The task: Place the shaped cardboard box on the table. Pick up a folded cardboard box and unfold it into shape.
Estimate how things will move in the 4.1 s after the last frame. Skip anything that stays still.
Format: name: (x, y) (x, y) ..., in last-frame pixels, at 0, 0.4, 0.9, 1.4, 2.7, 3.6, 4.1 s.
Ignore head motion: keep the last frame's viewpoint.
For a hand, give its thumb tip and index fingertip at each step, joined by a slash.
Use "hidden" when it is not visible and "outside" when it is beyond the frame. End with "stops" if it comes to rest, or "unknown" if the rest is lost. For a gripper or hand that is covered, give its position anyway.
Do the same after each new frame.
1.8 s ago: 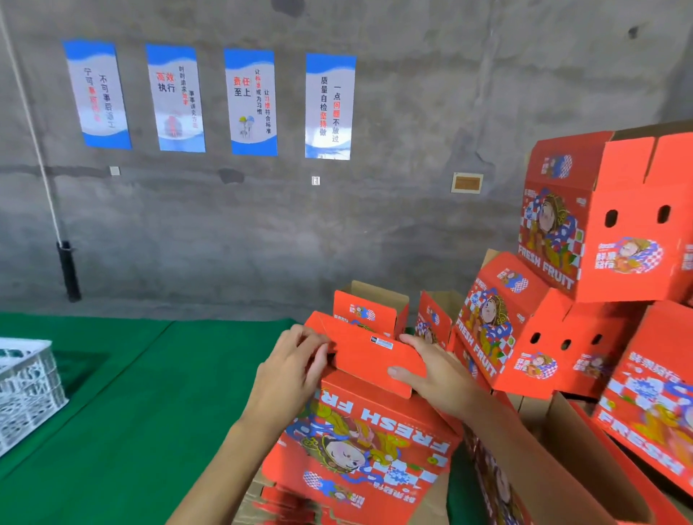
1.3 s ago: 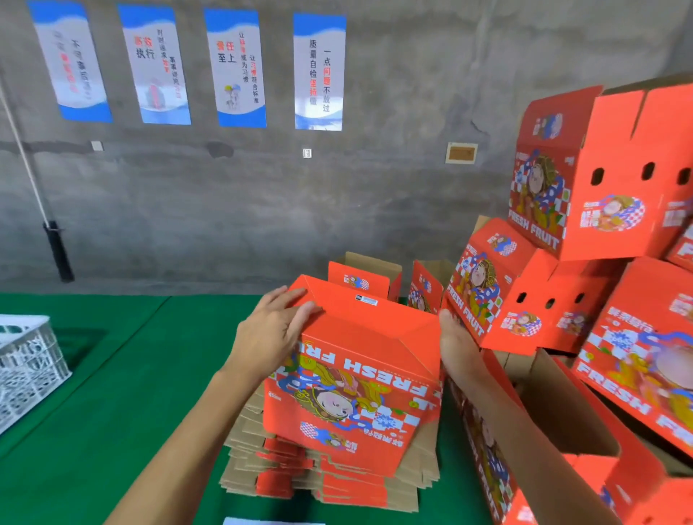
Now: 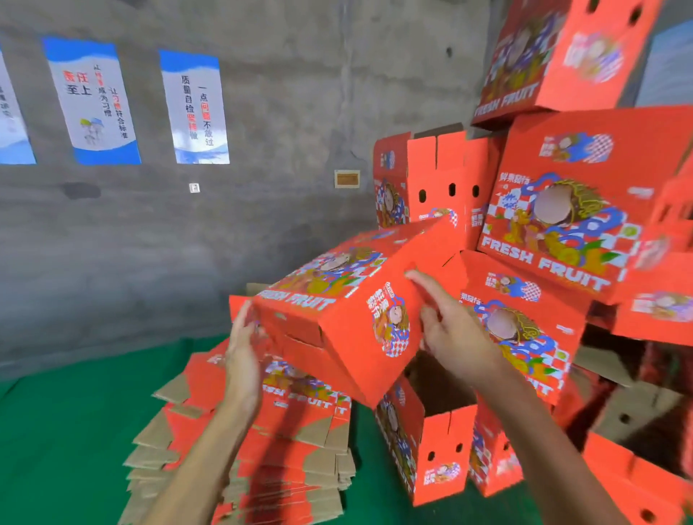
red fruit cardboard box: (355, 303) (446, 308) (459, 337) (453, 336) (393, 329) stops
red fruit cardboard box: (271, 395) (271, 395) (271, 395) (271, 395) (259, 381) (266, 367) (214, 326)
left hand: (255, 322)/(256, 300) (417, 336)/(401, 319) (459, 335)/(435, 316) (435, 328)/(422, 306) (211, 434)/(194, 407) (197, 423)/(174, 402) (129, 334)/(57, 315)
right hand: (425, 308)/(407, 271) (498, 371)/(465, 342) (496, 402)/(475, 376) (449, 367)/(441, 347) (270, 435)/(291, 402) (298, 386)/(298, 395) (283, 291)/(281, 296)

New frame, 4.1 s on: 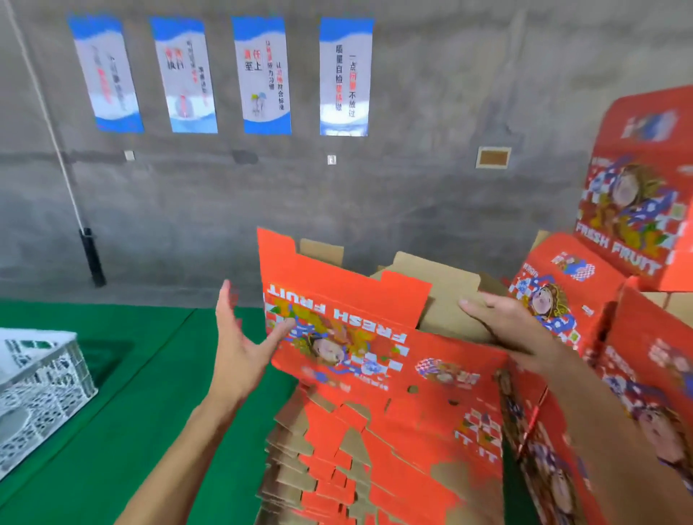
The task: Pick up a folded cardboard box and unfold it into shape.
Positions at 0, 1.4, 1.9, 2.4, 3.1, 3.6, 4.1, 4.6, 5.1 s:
red fruit cardboard box: (374, 330) (372, 362) (377, 373) (366, 379) (363, 387) (326, 382) (317, 365) (352, 292) (412, 225)
left hand: (291, 322)/(231, 285) (313, 309)/(306, 290) (316, 323)/(340, 303) (328, 320)/(333, 327) (333, 313)/(334, 324) (295, 298)/(305, 311) (259, 291)/(278, 299) (256, 275)/(275, 267) (398, 260)/(391, 249)
right hand: (458, 303)/(451, 308) (465, 306)/(464, 307) (484, 290)/(445, 301) (411, 325)/(428, 287) (434, 289)/(425, 302) (407, 367)/(401, 403) (401, 365)/(393, 369) (413, 283)/(402, 272) (415, 290)/(416, 280)

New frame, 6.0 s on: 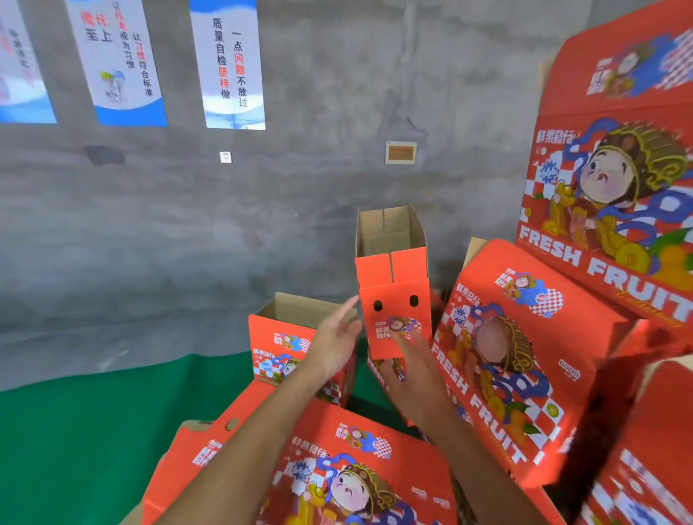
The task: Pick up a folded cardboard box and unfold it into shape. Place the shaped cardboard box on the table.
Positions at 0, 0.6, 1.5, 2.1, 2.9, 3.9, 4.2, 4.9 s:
red fruit cardboard box: (392, 284) (357, 346) stops
red fruit cardboard box: (325, 471) (316, 477) (305, 490) (262, 463) outside outside outside outside
left hand: (357, 325)/(363, 301) outside/(216, 481) outside outside outside outside outside outside
right hand: (384, 362)/(392, 327) outside outside (246, 438)/(274, 411) (267, 386)/(335, 410) outside/(186, 459) (167, 499)/(226, 428) (338, 470)/(299, 501)

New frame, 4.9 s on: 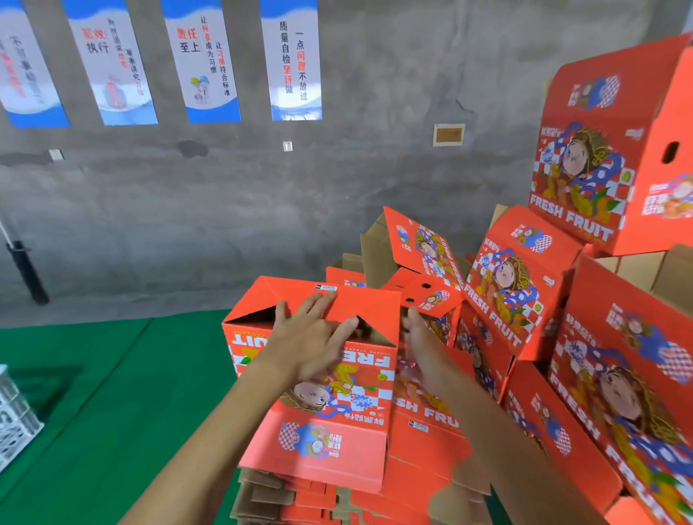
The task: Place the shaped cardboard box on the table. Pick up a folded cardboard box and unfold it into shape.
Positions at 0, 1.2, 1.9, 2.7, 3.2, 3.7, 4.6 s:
red fruit cardboard box: (314, 379) (305, 371) (307, 381) (299, 375) (264, 263) (407, 174) (463, 218)
left hand: (353, 319)/(350, 333) (359, 353)/(345, 319) (379, 375)/(344, 352) (302, 267)/(310, 264) (210, 229)/(238, 236) (389, 230)/(369, 188) (402, 279)/(404, 268)
right hand: (407, 309)/(385, 329) (386, 342)/(370, 371) (389, 354)/(362, 383) (383, 360)/(362, 379) (300, 291)/(310, 258) (388, 256)/(382, 232) (421, 294)/(427, 272)

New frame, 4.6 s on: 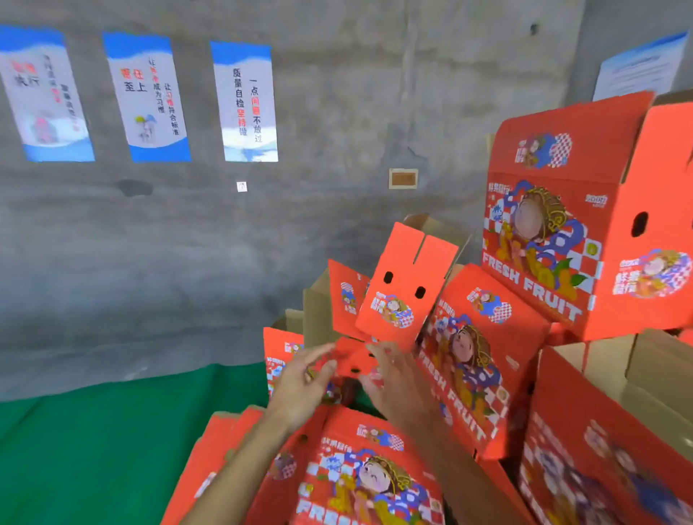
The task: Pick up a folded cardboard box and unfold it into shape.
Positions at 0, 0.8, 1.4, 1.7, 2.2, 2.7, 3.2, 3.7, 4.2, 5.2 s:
red fruit cardboard box: (346, 471) (332, 501) (320, 523) outside outside outside outside outside outside (49, 401)
left hand: (334, 366)/(338, 349) outside outside outside outside (172, 521)/(123, 424) outside/(224, 490) (168, 455)/(197, 440) (197, 424)/(226, 424) (111, 343)/(131, 309)
right hand: (361, 380)/(368, 350) outside (336, 412)/(351, 453) (177, 395)/(226, 457) (255, 419)/(289, 402) (393, 387)/(439, 433) (348, 398)/(355, 407) (306, 508)/(302, 438) (423, 425)/(416, 474) (286, 417)/(282, 361)

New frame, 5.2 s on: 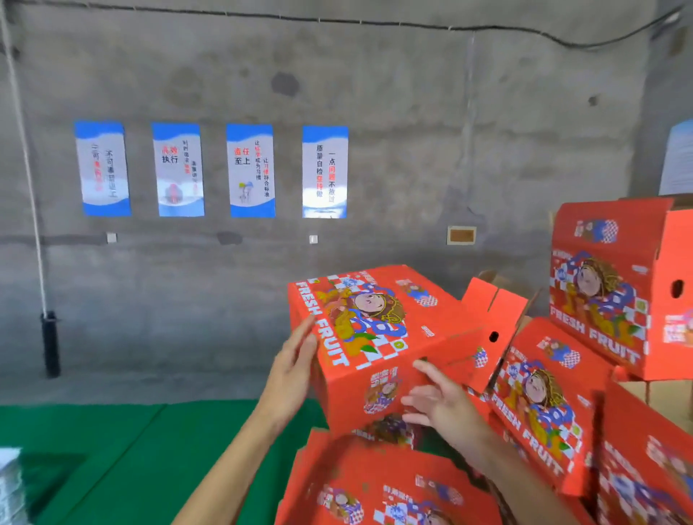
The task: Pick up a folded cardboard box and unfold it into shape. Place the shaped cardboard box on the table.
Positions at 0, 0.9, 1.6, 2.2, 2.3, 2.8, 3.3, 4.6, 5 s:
red fruit cardboard box: (379, 341) (554, 220) (500, 389) stops
red fruit cardboard box: (390, 493) (390, 493) (390, 493) outside outside outside outside (401, 499) (406, 479)
left hand: (321, 341)/(326, 323) (481, 285)/(488, 253) (395, 388)/(404, 370) outside outside outside outside (256, 411)/(295, 406) (342, 421)/(321, 398)
right hand: (412, 406)/(406, 368) (524, 266)/(523, 233) (448, 409)/(459, 378) outside outside outside outside (507, 446)/(493, 459) (471, 444)/(476, 418)

